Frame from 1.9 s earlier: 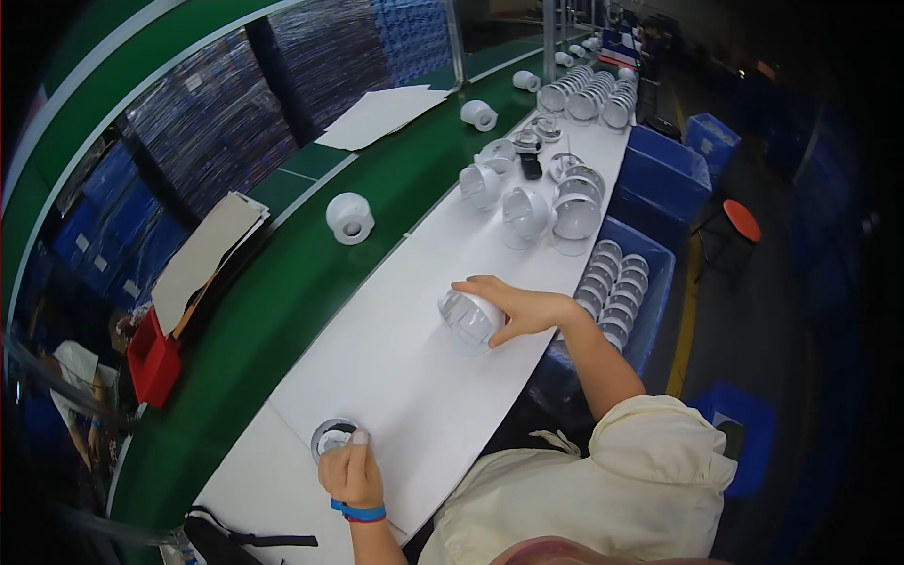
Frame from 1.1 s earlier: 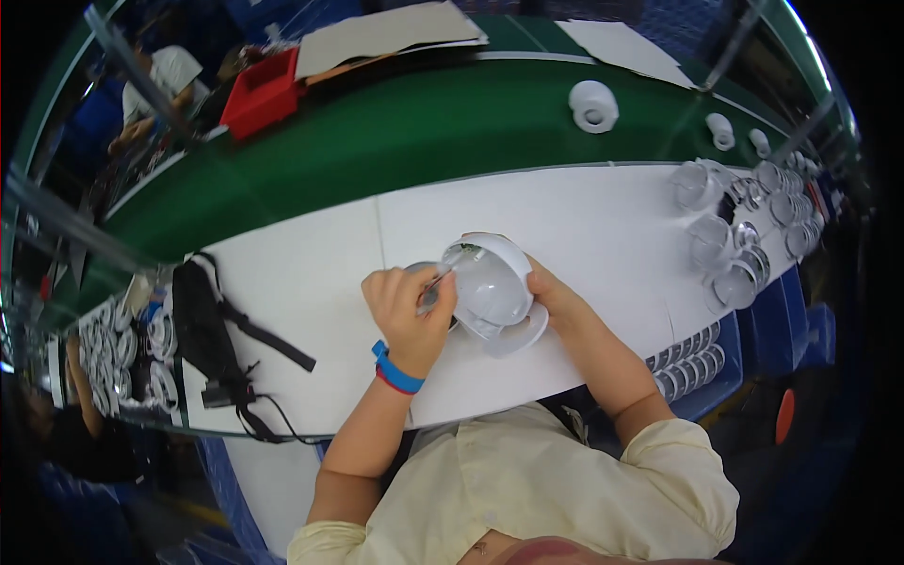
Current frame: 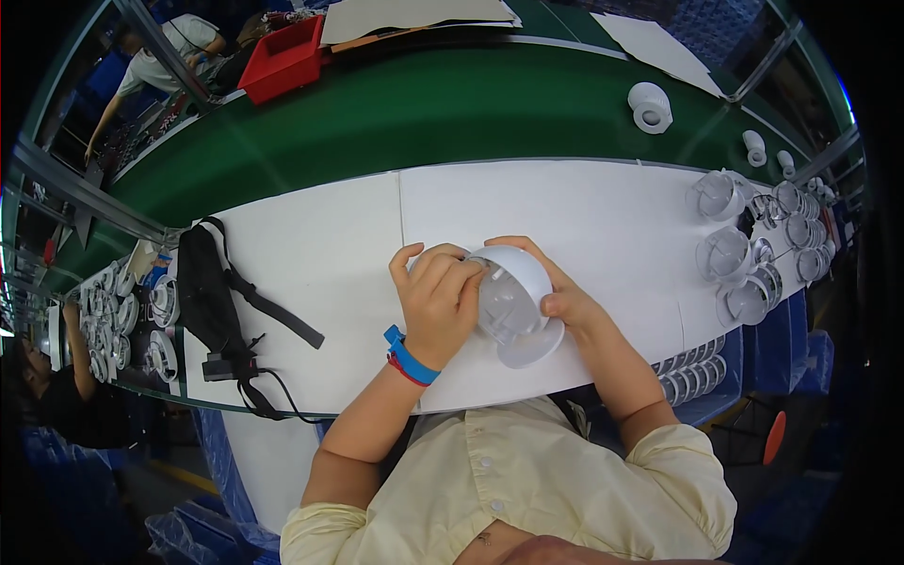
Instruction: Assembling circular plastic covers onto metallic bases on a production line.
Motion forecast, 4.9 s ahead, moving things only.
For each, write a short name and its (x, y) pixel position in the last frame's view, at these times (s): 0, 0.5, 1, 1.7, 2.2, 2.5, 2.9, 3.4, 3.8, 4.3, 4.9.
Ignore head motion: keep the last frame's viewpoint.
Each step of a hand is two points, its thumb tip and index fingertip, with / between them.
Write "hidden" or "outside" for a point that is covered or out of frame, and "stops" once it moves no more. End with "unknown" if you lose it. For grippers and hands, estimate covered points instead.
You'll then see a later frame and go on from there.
white domed plastic cover: (514, 294) (531, 270) (530, 264) (545, 249) (496, 254) (480, 272) (471, 264) (436, 254) (440, 243) (452, 249) (410, 259)
round metallic base with wires: (449, 277) (449, 282) (458, 279) (453, 248) (457, 252) (443, 272) hidden hidden hidden hidden hidden
left hand: (479, 269)/(479, 272) (425, 300)/(410, 266) (440, 301)/(433, 250) (456, 284)/(442, 235) (481, 288)/(452, 229) (420, 256)/(452, 223) (429, 244)/(463, 236) (367, 240)/(417, 222) (370, 225)/(435, 217) (397, 227)/(447, 227) (360, 255)/(404, 224)
right hand: (545, 307)/(493, 239) (534, 302)/(519, 223) (527, 294)/(525, 218) (521, 287)/(564, 210) (477, 289)/(529, 217) (477, 305)/(513, 234) (481, 234)/(473, 213) (421, 263)/(416, 210) (427, 269)/(433, 197) (439, 209)/(453, 224) (440, 303)/(423, 193)

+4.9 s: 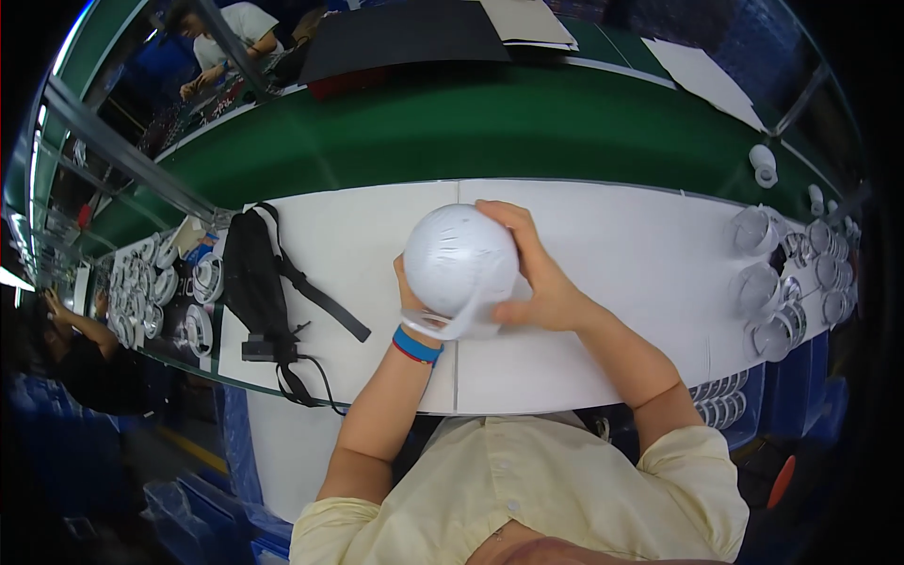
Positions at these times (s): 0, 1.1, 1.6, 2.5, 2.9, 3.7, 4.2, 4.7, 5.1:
white domed plastic cover: (460, 264) (466, 308) (507, 200) (574, 119) (621, 129) stops
white domed plastic cover: (756, 288) (756, 288) (756, 288) (756, 288) (756, 288) (756, 288) (754, 278) (659, 262) (564, 279)
round metallic base with wires: (196, 329) (196, 329) (196, 329) (207, 320) (264, 291) (485, 282) (484, 273) stops
left hand: (418, 253)/(460, 229) (406, 347)/(454, 254) (418, 241)/(383, 204) (211, 336)/(203, 345) (285, 309)/(245, 298) (524, 350)/(542, 336) (524, 280)/(528, 267) (525, 281)/(519, 288) (511, 264)/(505, 260)
right hand: (496, 305)/(487, 201) (482, 369)/(468, 262) (534, 162)/(509, 166) (544, 121)/(573, 99) (394, 285)/(388, 265) (498, 238)/(502, 240) (766, 283)/(772, 262) (658, 287)/(682, 226) (610, 276)/(567, 224)

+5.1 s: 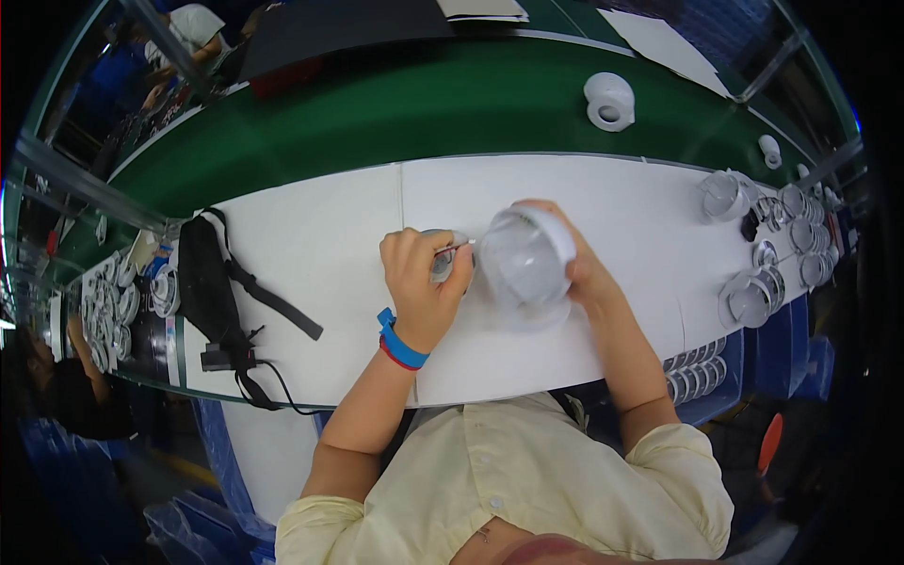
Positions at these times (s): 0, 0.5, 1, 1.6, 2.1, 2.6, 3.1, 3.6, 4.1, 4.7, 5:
white domed plastic cover: (527, 260) (510, 284) (531, 256) (499, 257) (482, 267) (461, 268) (507, 105) (538, 100) (585, 109) stops
round metallic base with wires: (164, 291) (164, 291) (164, 291) (164, 291) (164, 291) (164, 291) (164, 291) (178, 277) (234, 198) (425, 231) (413, 249)
left hand: (468, 248)/(460, 245) (478, 257)/(476, 256) (404, 263)/(385, 238) (446, 289)/(429, 241) (480, 303)/(457, 241) (423, 247)/(457, 236) (161, 321)/(153, 326) (178, 282)/(177, 281) (222, 247)/(218, 220) (452, 261)/(458, 221) (458, 267)/(485, 253)
right hand: (576, 254)/(527, 201) (536, 298)/(494, 229) (529, 275)/(523, 210) (489, 302)/(524, 219) (476, 304)/(512, 229) (472, 247)/(463, 213) (514, 70)/(510, 84) (543, 69)/(585, 75) (446, 184)/(437, 176) (434, 249)/(422, 250) (566, 167)/(574, 147)

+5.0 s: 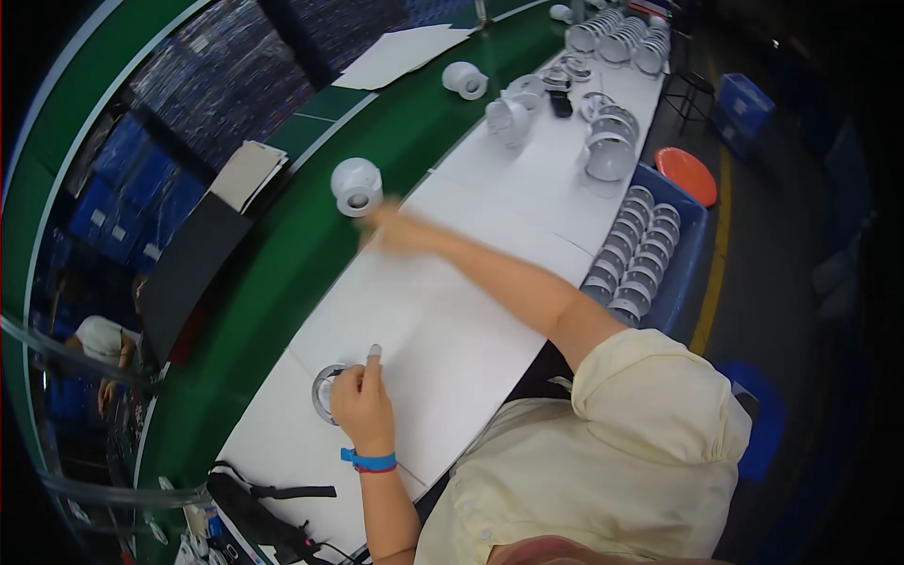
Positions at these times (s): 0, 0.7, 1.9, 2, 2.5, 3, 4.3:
white domed plastic cover: (507, 119) (423, 245) (371, 376) (373, 375) (372, 378) (377, 380) (380, 341)
left hand: (368, 377)/(370, 354) (358, 375)/(354, 380) (352, 375)/(344, 377) (352, 375)/(344, 377) (347, 376)/(344, 377) (348, 377)/(348, 378) (328, 413)/(310, 403)
right hand: (383, 237)/(375, 218) (465, 237)/(423, 209) (383, 361)/(348, 347) (383, 360)/(349, 348) (378, 370)/(349, 348) (380, 369)/(350, 351) (380, 351)/(355, 316)

